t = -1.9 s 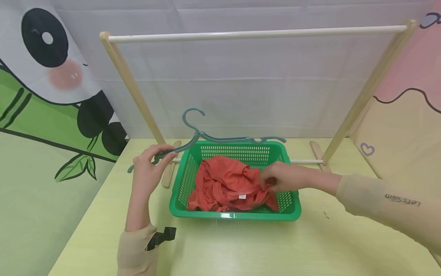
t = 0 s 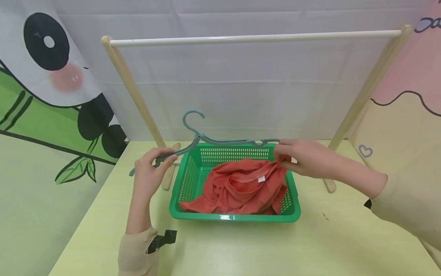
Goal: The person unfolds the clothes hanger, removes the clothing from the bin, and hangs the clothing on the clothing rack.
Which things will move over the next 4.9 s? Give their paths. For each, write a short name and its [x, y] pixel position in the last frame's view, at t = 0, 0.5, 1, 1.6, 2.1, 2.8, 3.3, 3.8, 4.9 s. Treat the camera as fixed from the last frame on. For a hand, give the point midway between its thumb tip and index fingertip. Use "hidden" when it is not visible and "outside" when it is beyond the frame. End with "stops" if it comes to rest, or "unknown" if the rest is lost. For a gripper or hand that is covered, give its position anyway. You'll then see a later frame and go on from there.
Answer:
teal plastic clothes hanger: [199, 136] [199, 137] [196, 136] [203, 138] [201, 139] [195, 133] [197, 133] [190, 129] [193, 132]
red printed T-shirt: [243, 189] [245, 188] [248, 187] [252, 185] [254, 183] [264, 172] [262, 176] [264, 176] [270, 167]
right hand: [274, 166] [279, 167] [289, 161] [285, 153] [284, 145] [280, 123] [266, 126] [276, 135] [276, 116]

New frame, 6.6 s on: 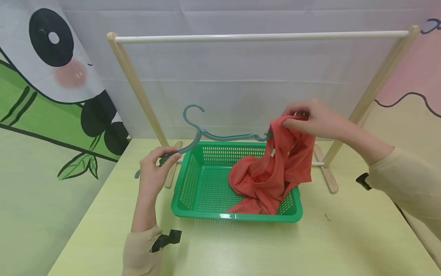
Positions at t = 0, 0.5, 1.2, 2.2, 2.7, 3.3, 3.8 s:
teal plastic clothes hanger: [201, 131] [202, 130] [208, 131] [218, 126] [221, 123] [225, 122] [229, 107]
left hand: [174, 152] [178, 151] [182, 152] [190, 147] [192, 144] [194, 142] [195, 140]
right hand: [276, 124] [273, 127] [269, 136] [264, 133] [263, 130] [263, 130] [266, 122]

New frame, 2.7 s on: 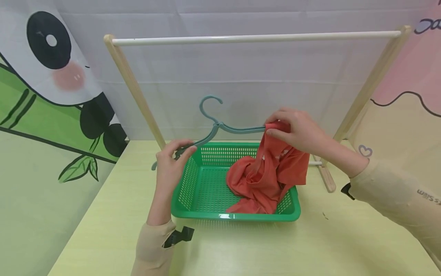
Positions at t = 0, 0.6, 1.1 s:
teal plastic clothes hanger: [218, 124] [222, 123] [226, 108]

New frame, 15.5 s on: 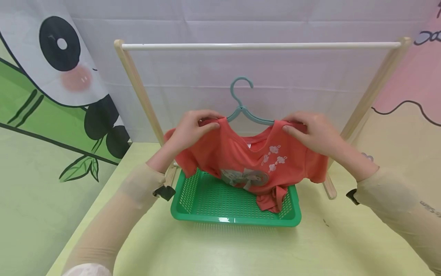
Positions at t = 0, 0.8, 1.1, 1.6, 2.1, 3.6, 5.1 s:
teal plastic clothes hanger: [241, 108] [246, 101] [246, 100] [243, 102] [238, 102] [232, 90] [237, 67]
red printed T-shirt: [248, 159] [249, 156] [249, 156] [247, 157] [246, 154] [241, 149] [231, 136]
left hand: [216, 122] [206, 118] [206, 119] [204, 120] [200, 120] [193, 109] [194, 87]
right hand: [275, 127] [280, 119] [280, 118] [281, 118] [318, 100] [371, 82] [370, 82]

